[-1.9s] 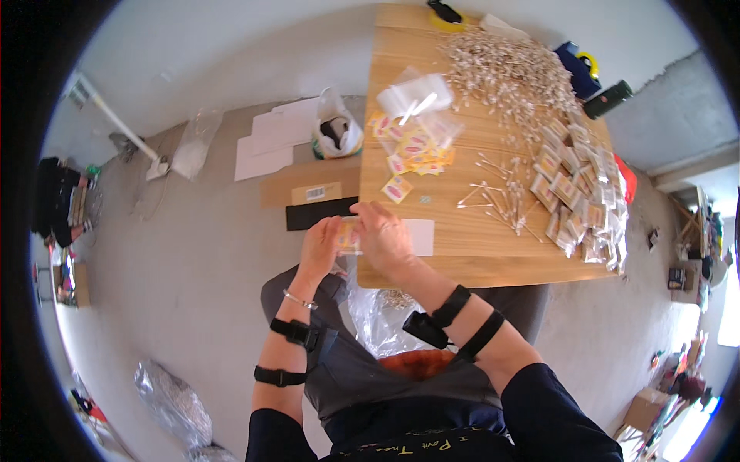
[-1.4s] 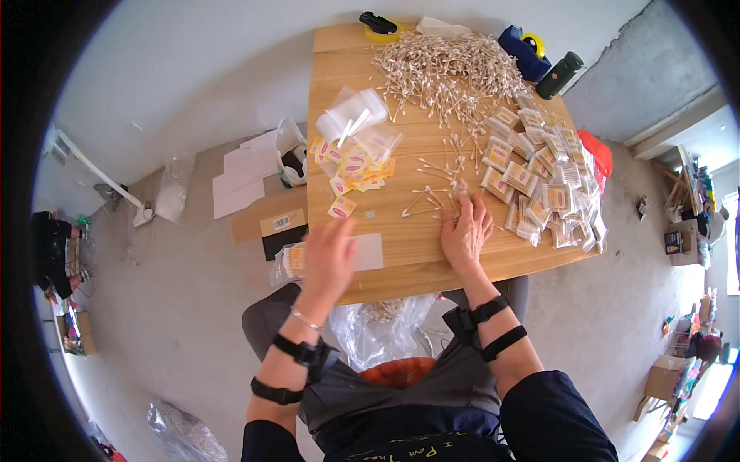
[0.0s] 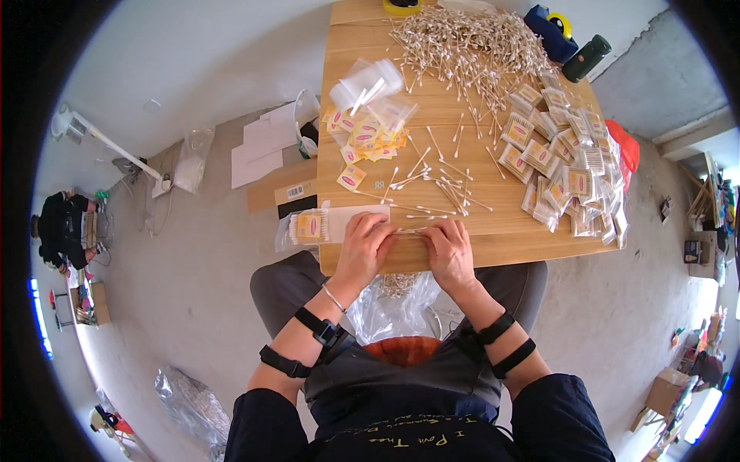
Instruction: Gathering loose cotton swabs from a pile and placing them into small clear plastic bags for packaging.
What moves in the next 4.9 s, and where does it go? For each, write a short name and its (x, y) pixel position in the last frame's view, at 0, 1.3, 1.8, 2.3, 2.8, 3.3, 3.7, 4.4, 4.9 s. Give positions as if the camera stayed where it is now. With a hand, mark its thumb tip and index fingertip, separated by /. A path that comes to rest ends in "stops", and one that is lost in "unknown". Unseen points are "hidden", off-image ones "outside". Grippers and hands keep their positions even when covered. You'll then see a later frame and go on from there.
bunch of wooden cotton swabs: (425, 210) (411, 215) (403, 220) (403, 220) (403, 222) (391, 223) (388, 226) (385, 230) (376, 230)
left hand: (392, 239)/(393, 225) (397, 239)/(395, 222) (395, 236)/(388, 209) (394, 237)/(392, 211) (394, 235)/(396, 210) (392, 234)/(383, 202) (387, 236)/(380, 203) (361, 235)/(359, 197) (346, 220)/(341, 192)
right hand: (429, 241)/(424, 232) (410, 197)/(409, 189) (423, 200)/(417, 188) (417, 198)/(416, 192) (459, 216)/(453, 198) (398, 226)/(394, 192) (392, 259)/(400, 212) (405, 247)/(398, 238) (370, 254)/(380, 206)

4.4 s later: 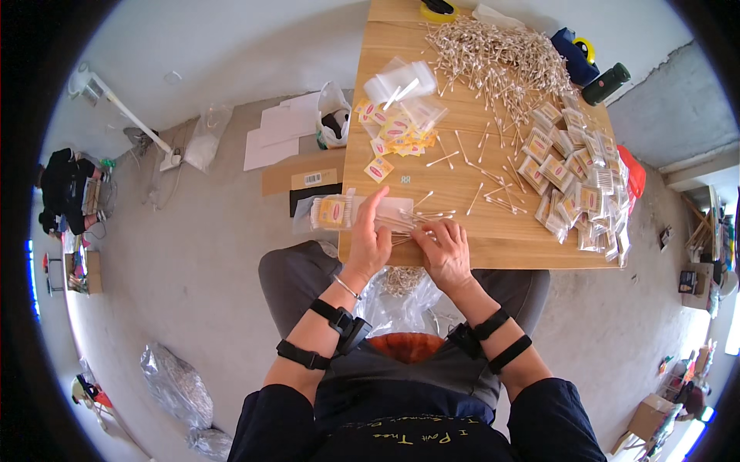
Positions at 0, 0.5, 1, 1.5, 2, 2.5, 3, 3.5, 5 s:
left hand: (379, 226)/(383, 189) (368, 209)/(365, 182) (366, 209)/(366, 182) (373, 210)/(372, 183) (384, 215)/(382, 186) (385, 214)/(380, 185) (383, 213)/(378, 184) (383, 211)/(379, 184) (367, 205)/(371, 181)
right hand: (421, 243)/(415, 233) (386, 246)/(400, 201) (387, 252)/(398, 207) (401, 230)/(431, 183) (435, 209)/(438, 206) (434, 192)/(434, 188) (441, 202)/(438, 188) (435, 206)/(434, 186) (395, 251)/(400, 207)

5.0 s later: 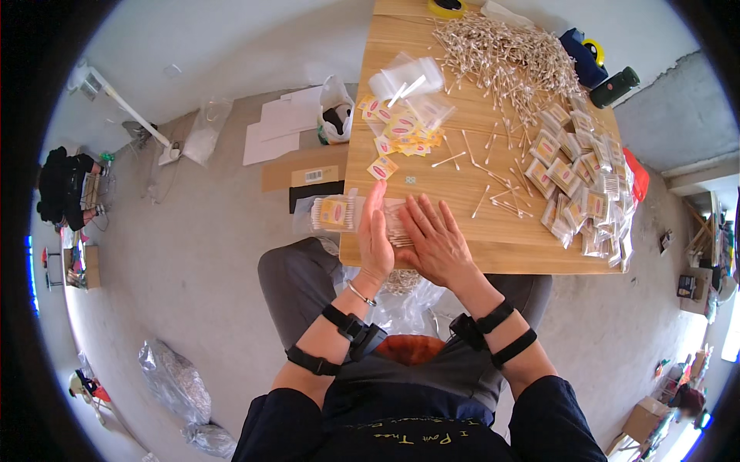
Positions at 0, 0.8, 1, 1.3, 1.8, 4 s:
right hand: (398, 253)/(404, 207) (400, 245)/(416, 195) (406, 253)/(421, 196) (401, 239)/(422, 182) (395, 239)/(412, 196) (419, 215)/(436, 182)

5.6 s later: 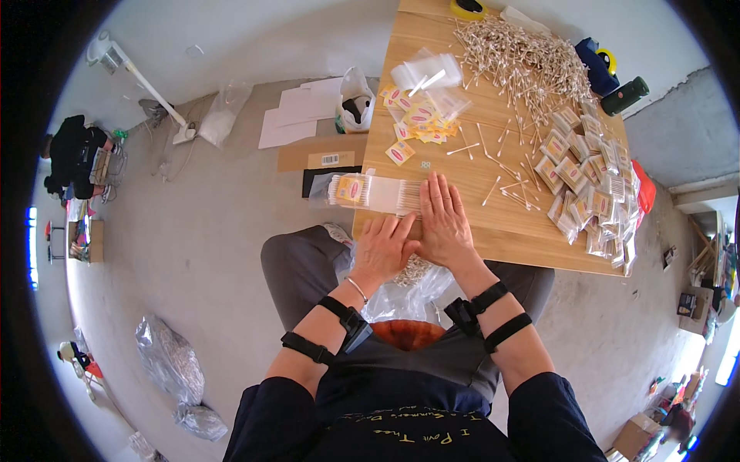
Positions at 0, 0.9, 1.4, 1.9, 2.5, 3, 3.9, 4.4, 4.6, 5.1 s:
left hand: (418, 241)/(413, 210) (424, 231)/(413, 203) (425, 225)/(413, 198) (426, 219)/(413, 191) (419, 210)/(413, 187) (415, 209)/(411, 187) (417, 241)/(411, 212) (418, 236)/(411, 209) stops

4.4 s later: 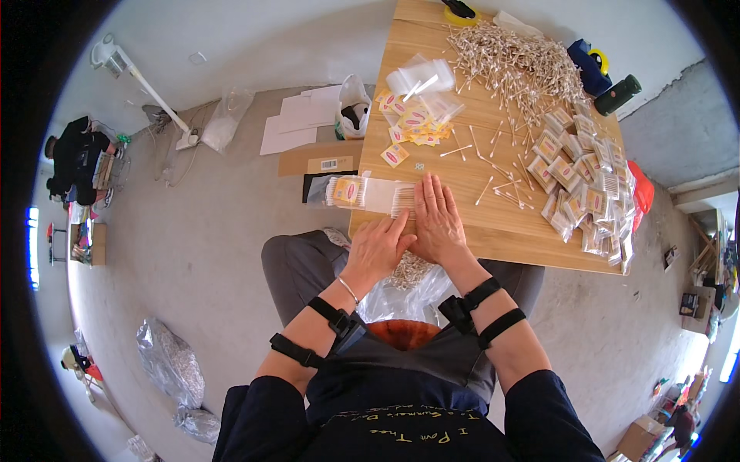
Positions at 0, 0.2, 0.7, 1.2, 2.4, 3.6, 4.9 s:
bunch of wooden cotton swabs: (409, 200) (409, 200) (409, 201) (409, 202) (410, 200) (402, 205) (392, 201)
left hand: (413, 237)/(405, 210) (413, 237)/(405, 211) (414, 231)/(404, 207) (415, 228)/(402, 202) (403, 219)/(403, 189) (387, 190)/(394, 170) (375, 181)/(388, 164)

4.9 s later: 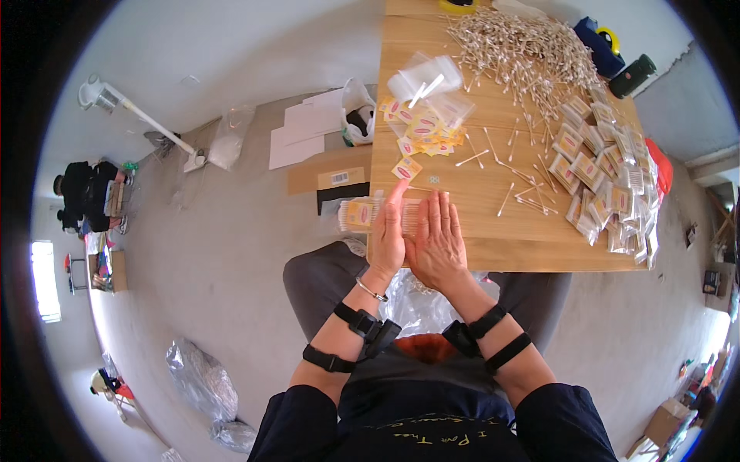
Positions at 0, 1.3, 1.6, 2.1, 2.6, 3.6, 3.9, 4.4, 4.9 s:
bunch of wooden cotton swabs: (410, 217) (395, 212) (385, 215) (370, 213) (367, 213) hidden hidden hidden hidden
small bunch of wooden cotton swabs: (533, 196) (533, 196) (533, 196) (533, 196) (533, 196) (533, 196) (537, 196) (442, 221) (450, 220)
left hand: (391, 201)/(403, 178) (319, 197)/(336, 176) unknown
right hand: (406, 239)/(428, 200) (398, 208)/(419, 174) (404, 199)/(416, 169) (395, 204)/(399, 175) (393, 204)/(398, 176) (450, 231)/(447, 217) (524, 203)/(532, 188) (447, 222)/(444, 211) (464, 219)/(461, 206)

